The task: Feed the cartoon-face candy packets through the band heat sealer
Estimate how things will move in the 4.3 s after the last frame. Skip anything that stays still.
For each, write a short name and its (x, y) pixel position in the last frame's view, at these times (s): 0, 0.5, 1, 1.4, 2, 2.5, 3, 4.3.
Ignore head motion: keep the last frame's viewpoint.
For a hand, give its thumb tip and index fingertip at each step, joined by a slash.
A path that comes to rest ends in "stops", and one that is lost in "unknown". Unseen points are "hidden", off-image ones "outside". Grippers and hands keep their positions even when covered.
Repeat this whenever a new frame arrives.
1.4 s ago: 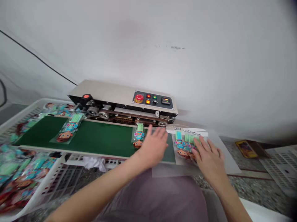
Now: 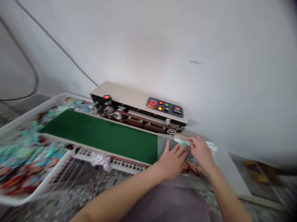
blue cartoon-face candy packet: (184, 157) (184, 158) (189, 173) (190, 171) (183, 152) (172, 149) (132, 136) hidden
left hand: (188, 165)/(189, 152) (186, 160)/(187, 146) (189, 151)/(191, 152) (189, 152)/(186, 155) (184, 162)/(187, 153) (174, 157)/(176, 147) (198, 170)/(198, 156) (190, 162)/(192, 151)
right hand: (191, 144)/(185, 141) (192, 140)/(189, 143) (194, 149)/(193, 151) (192, 150)/(191, 153) (191, 140)/(187, 137) (178, 153)/(183, 144) (199, 165)/(200, 155) (193, 160)/(196, 150)

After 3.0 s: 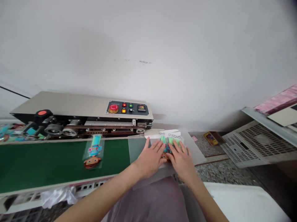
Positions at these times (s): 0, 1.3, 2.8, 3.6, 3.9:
green cartoon-face candy packet: hidden hidden (153, 150) (88, 152) (88, 152)
green cartoon-face candy packet: hidden hidden (167, 147) (157, 148) (146, 149)
blue cartoon-face candy packet: hidden hidden hidden (167, 147) (157, 148)
left hand: (166, 159)/(166, 146) (159, 154)/(160, 143) (161, 157)/(159, 144) (163, 157)/(162, 144) (152, 156)/(151, 144)
right hand: (169, 153)/(168, 144) (163, 150)/(164, 140) (166, 150)/(168, 140) (165, 150)/(166, 140) (155, 151)/(156, 140)

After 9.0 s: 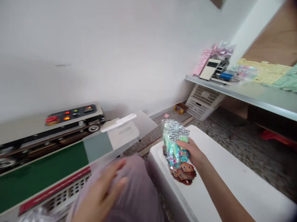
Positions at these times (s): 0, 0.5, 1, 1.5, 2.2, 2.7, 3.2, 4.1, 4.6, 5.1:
stack of cartoon-face candy packets: (178, 153) (114, 151) (114, 132) (124, 133) (129, 130) (128, 131) (127, 131) (125, 132) stops
green cartoon-face candy packet: hidden hidden hidden hidden hidden (99, 143) (88, 148) outside hidden hidden
left hand: (125, 176)/(126, 160) (120, 164)/(97, 134) (112, 134)/(110, 124) (122, 134)/(116, 128) (107, 138)/(109, 129) (109, 143)/(110, 134) (101, 144)/(100, 138) (107, 145)/(110, 136) (108, 144)/(113, 134) (111, 140)/(113, 132)
right hand: (176, 142)/(173, 136) (106, 143)/(115, 135) (110, 130)/(118, 122) (119, 127)/(125, 122) (129, 123)/(136, 115) (130, 123)/(135, 117) (126, 125)/(129, 117) (122, 129)/(123, 122) (121, 130)/(122, 122) (120, 134)/(120, 127)

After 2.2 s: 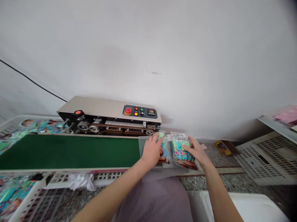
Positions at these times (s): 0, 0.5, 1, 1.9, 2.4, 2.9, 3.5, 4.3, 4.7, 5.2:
stack of cartoon-face candy packets: (181, 152) (179, 151) (176, 150) (175, 151) (174, 151) (175, 152) (175, 151) stops
green cartoon-face candy packet: hidden (156, 151) (142, 148) (61, 144) hidden hidden hidden hidden hidden hidden
blue cartoon-face candy packet: hidden hidden hidden hidden (157, 150) (156, 150) (144, 149) (69, 146) (69, 146) hidden
blue cartoon-face candy packet: hidden hidden hidden hidden hidden (166, 153) (159, 151) (150, 150) (121, 146) (121, 146)
green cartoon-face candy packet: hidden hidden hidden hidden hidden hidden hidden (161, 150) (156, 149) (134, 145)
left hand: (159, 147)/(162, 138) (160, 154)/(161, 145) (154, 151)/(151, 142) (160, 156)/(162, 147) (158, 154)/(164, 145) (162, 152)/(164, 143) (138, 150)/(144, 141) (154, 153)/(155, 143) (163, 155)/(163, 145) (158, 152)/(157, 144)
right hand: (183, 144)/(188, 136) (182, 144)/(186, 138) (179, 143)/(182, 136) (173, 145)/(175, 137) (173, 146)/(174, 138) (170, 149)/(170, 141) (166, 148)/(166, 140) (164, 152)/(164, 144) (167, 149)/(165, 144) (168, 149)/(167, 141)

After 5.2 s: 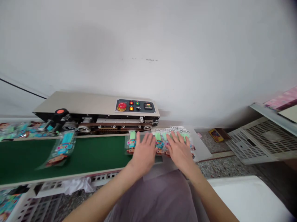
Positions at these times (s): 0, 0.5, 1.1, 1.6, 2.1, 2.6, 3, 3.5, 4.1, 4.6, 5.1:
stack of cartoon-face candy packets: (176, 144) (177, 144) (177, 144) (179, 144) (180, 143) (178, 145) (181, 144) (177, 144) (179, 145) (184, 140) (179, 143)
green cartoon-face candy packet: (159, 144) (144, 145) (87, 147) (87, 147) hidden hidden hidden hidden hidden hidden hidden
green cartoon-face candy packet: hidden (158, 144) (143, 145) (98, 147) (98, 147) hidden hidden hidden hidden hidden hidden
green cartoon-face candy packet: hidden hidden hidden (162, 146) (137, 144) (88, 148) (88, 148) hidden hidden hidden hidden
green cartoon-face candy packet: hidden hidden hidden hidden (158, 144) (150, 146) (116, 145) (116, 145) hidden hidden hidden
green cartoon-face candy packet: hidden hidden hidden hidden hidden (162, 145) (160, 147) (133, 143) (72, 150) hidden hidden
green cartoon-face candy packet: hidden hidden hidden hidden hidden hidden hidden (163, 144) (155, 146) (117, 146) (117, 146)
green cartoon-face candy packet: hidden hidden hidden hidden hidden hidden hidden hidden (166, 145) (158, 146) (138, 145)
left hand: (158, 148)/(156, 140) (152, 149)/(149, 139) (150, 148)/(149, 138) (170, 152)/(169, 139) (144, 146)/(148, 139) (153, 151)/(155, 140) (168, 151)/(166, 140) (151, 144)/(151, 136) (151, 149)/(159, 139) (165, 150)/(164, 140) (148, 146)/(147, 136)
right hand: (168, 144)/(166, 136) (159, 144)/(157, 135) (158, 143)/(164, 134) (177, 145)/(170, 138) (165, 147)/(162, 138) (162, 145)/(161, 137) (175, 145)/(174, 137) (165, 144)/(164, 135) (172, 147)/(165, 138) (177, 141)/(176, 134) (157, 141)/(159, 133)

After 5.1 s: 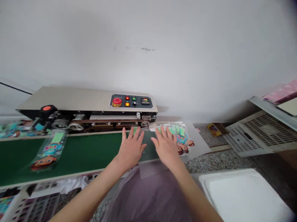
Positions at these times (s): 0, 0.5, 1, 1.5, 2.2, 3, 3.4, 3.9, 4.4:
stack of cartoon-face candy packets: (177, 139) (175, 138) (177, 137) (175, 137) (182, 136) (179, 137) (184, 137) stops
green cartoon-face candy packet: (135, 142) (82, 146) (82, 146) hidden hidden hidden hidden hidden hidden
green cartoon-face candy packet: hidden (154, 141) (115, 143) (115, 143) hidden hidden hidden hidden hidden
green cartoon-face candy packet: hidden (163, 140) (158, 142) (134, 141) (57, 150) hidden hidden hidden hidden
green cartoon-face candy packet: hidden hidden (168, 141) (159, 141) (151, 140) (77, 149) (77, 149) hidden hidden
green cartoon-face candy packet: hidden hidden hidden hidden (174, 137) (162, 140) (161, 140) (157, 141) (157, 141)
left hand: (145, 143)/(144, 133) (158, 146)/(159, 135) (164, 147)/(164, 137) (146, 143)/(146, 133) (151, 147)/(150, 137) (163, 148)/(164, 138) (168, 152)/(164, 141) (163, 148)/(164, 137) (162, 149)/(163, 140)
right hand: (155, 137)/(157, 129) (164, 143)/(163, 134) (170, 141)/(170, 132) (164, 142)/(162, 133) (175, 136)/(174, 129) (169, 136)/(166, 130) (165, 129)/(158, 125) (171, 137)/(169, 132) (158, 127)/(152, 126)

